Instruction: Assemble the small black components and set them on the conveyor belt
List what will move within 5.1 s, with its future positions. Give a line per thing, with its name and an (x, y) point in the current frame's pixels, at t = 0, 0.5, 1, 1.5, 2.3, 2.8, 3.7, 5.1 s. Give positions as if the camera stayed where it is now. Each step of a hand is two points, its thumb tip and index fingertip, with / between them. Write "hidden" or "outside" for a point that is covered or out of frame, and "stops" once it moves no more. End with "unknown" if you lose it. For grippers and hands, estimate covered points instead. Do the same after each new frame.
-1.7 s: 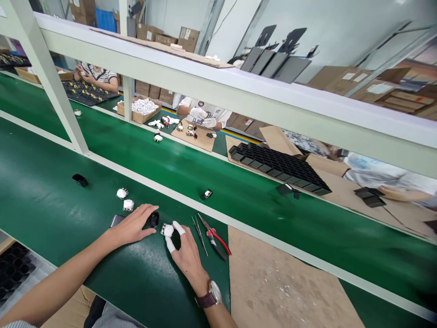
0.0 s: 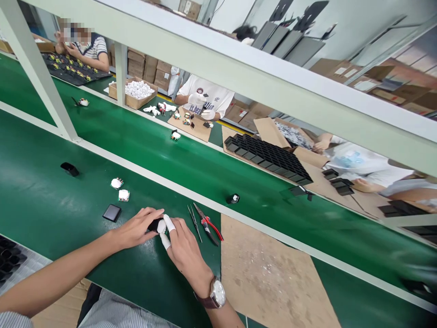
black plastic housing: (154, 225) (155, 227) (154, 226) (159, 223) (157, 222) (158, 221) (171, 222) (182, 228)
metal tweezers: (195, 222) (195, 222) (195, 222) (191, 212) (167, 223) (167, 224) (197, 226) (197, 226)
left hand: (156, 231)/(165, 210) (156, 233)/(165, 211) (154, 234)/(164, 210) (155, 227)/(161, 227) (155, 227)/(158, 229) (155, 227)/(164, 222) (158, 210)/(158, 215) (164, 230)/(162, 224)
right hand: (167, 233)/(161, 218) (168, 233)/(161, 225) (161, 234)/(159, 226) (190, 226)/(188, 216) (180, 234)/(170, 234) (180, 232)/(170, 232) (161, 231)/(169, 213) (163, 231)/(167, 215)

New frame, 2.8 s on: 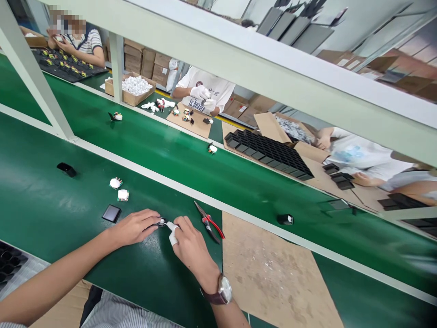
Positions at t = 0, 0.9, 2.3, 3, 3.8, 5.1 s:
black plastic housing: (158, 222) (199, 234) (207, 233) (204, 214) (202, 178) (202, 178)
black plastic housing: (111, 213) (111, 213) (111, 213) (111, 213) (111, 213) (146, 208)
black plastic housing: (66, 169) (66, 169) (66, 169) (66, 169) (63, 167) (98, 196)
white plug insert: (161, 221) hidden hidden (204, 208) (203, 176) (203, 176)
white plug insert: (123, 195) (123, 195) (123, 195) (123, 195) (123, 195) (166, 216)
metal tweezers: (168, 224) (198, 226) (198, 226) (189, 212) (191, 218) (191, 218)
left hand: (156, 227)/(164, 222) (158, 210)/(158, 215) (165, 231)/(163, 224) (162, 203)/(157, 196) (79, 165)/(75, 164) (154, 213)/(159, 201)
right hand: (181, 232)/(171, 232) (162, 231)/(170, 213) (163, 231)/(168, 215) (198, 229)/(188, 216) (167, 221)/(162, 211) (167, 221)/(164, 208)

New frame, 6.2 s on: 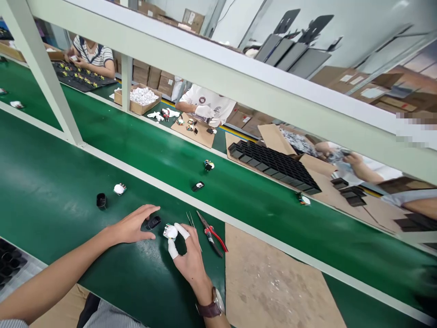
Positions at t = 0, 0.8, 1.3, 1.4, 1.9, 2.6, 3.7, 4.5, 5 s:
black plastic housing: (152, 222) (156, 233) (156, 234) (157, 232) (157, 232) (157, 231) (155, 231) (156, 228) (157, 228)
white plug insert: (170, 231) (170, 233) (170, 240) (168, 240) (165, 236) (165, 233) (159, 228) stops
metal tweezers: (192, 224) (192, 224) (192, 224) (192, 224) (192, 224) (192, 224) (192, 224) (170, 231) (169, 231)
left hand: (153, 236)/(160, 209) (156, 249)/(167, 218) (161, 246)/(167, 228) (160, 243)/(167, 226) (157, 238)/(168, 225) (158, 235)/(168, 223) (156, 236)/(167, 222) (159, 232)/(165, 217) (159, 232)/(164, 218)
right hand: (174, 238)/(175, 223) (175, 241)/(177, 223) (175, 247)/(178, 229) (173, 247)/(175, 229) (169, 243)/(170, 223) (169, 242)/(171, 220) (170, 238)/(169, 227) (179, 239)/(172, 236) (178, 238)/(170, 237)

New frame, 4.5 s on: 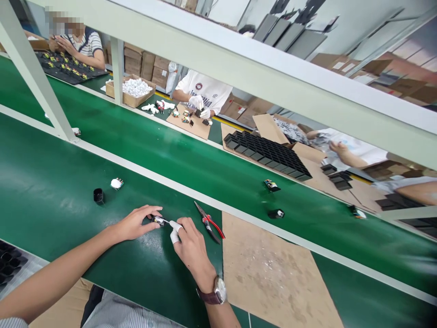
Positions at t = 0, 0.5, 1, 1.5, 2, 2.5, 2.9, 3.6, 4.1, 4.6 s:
black plastic housing: (156, 220) (156, 219) (163, 224) (164, 223) (164, 222) (159, 221) (168, 224) (188, 213) (221, 183) (221, 183)
white plug insert: (159, 220) (158, 219) (166, 224) (167, 223) (167, 221) (163, 221) (169, 223) (201, 199) (223, 181) (223, 181)
white plug insert: (76, 131) (76, 131) (76, 131) (76, 131) (76, 131) (76, 131) (76, 131) (76, 131) (123, 147) (153, 158)
white plug insert: outside outside outside outside outside outside outside outside outside (148, 155)
metal tweezers: (169, 222) (167, 222) (171, 224) (184, 222) (197, 232) (197, 232) (197, 232) (189, 218) (196, 217) (196, 217)
left hand: (158, 224)/(163, 209) (158, 224)/(163, 210) (158, 226)/(166, 222) (159, 229)/(162, 219) (159, 229)/(162, 221) (157, 229)/(160, 219) (157, 230)/(162, 228) (160, 197)/(156, 199) (161, 172)/(163, 158) (144, 161)/(140, 158)
right hand: (178, 229)/(171, 227) (177, 228)/(169, 228) (182, 231)/(173, 232) (184, 229)/(180, 220) (167, 231)/(163, 220) (164, 230)/(159, 220) (168, 227)/(165, 215) (196, 227)/(186, 215) (194, 223)/(186, 213) (191, 224)/(184, 215)

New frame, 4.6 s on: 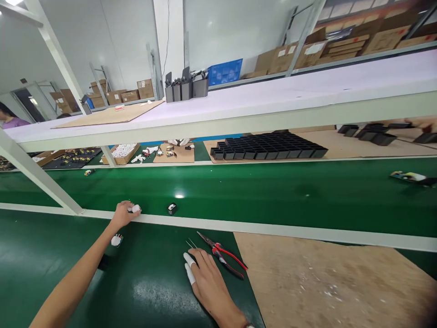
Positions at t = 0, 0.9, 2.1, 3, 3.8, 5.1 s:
black plastic housing: (104, 262) (128, 274) (152, 281) (154, 283) (154, 281) (155, 280)
white plug insert: (135, 209) (134, 261) (97, 278) (104, 275) (114, 275) (119, 273)
white plug insert: (128, 209) (145, 242) stops
metal tweezers: (192, 245) (192, 245) (192, 245) (192, 245) (192, 245) (163, 277)
left hand: (138, 212)/(134, 210) (127, 284)/(132, 263) (158, 295)/(158, 274) (158, 290)/(159, 271) (158, 295)/(160, 262) (158, 288)/(159, 262)
right hand: (195, 268)/(184, 259) (163, 267)/(148, 260) (166, 291)/(160, 269) (160, 289)/(152, 271) (168, 284)/(164, 269) (183, 293)/(173, 294)

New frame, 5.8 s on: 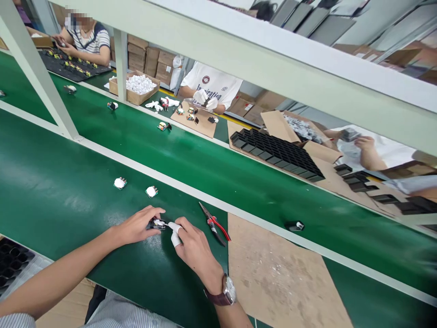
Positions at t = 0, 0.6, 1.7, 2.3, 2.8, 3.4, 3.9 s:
black plastic housing: (156, 224) (156, 223) (162, 225) (159, 206) (139, 153) (182, 196) (190, 223)
white plug insert: (159, 223) (159, 223) (162, 223) (150, 177) (142, 150) hidden hidden
metal tweezers: (169, 225) (168, 225) (191, 222) (187, 212) (206, 222) stops
left hand: (158, 230)/(165, 214) (158, 230)/(163, 215) (156, 231)/(162, 231) (158, 199)/(154, 200) (141, 156)/(140, 154) (181, 190)/(178, 189) (184, 217)/(185, 217)
right hand: (180, 232)/(172, 235) (178, 232)/(170, 234) (171, 232)/(169, 218) (194, 224)/(185, 214) (187, 223)/(181, 214) (187, 224)/(204, 209) (186, 228)/(203, 211)

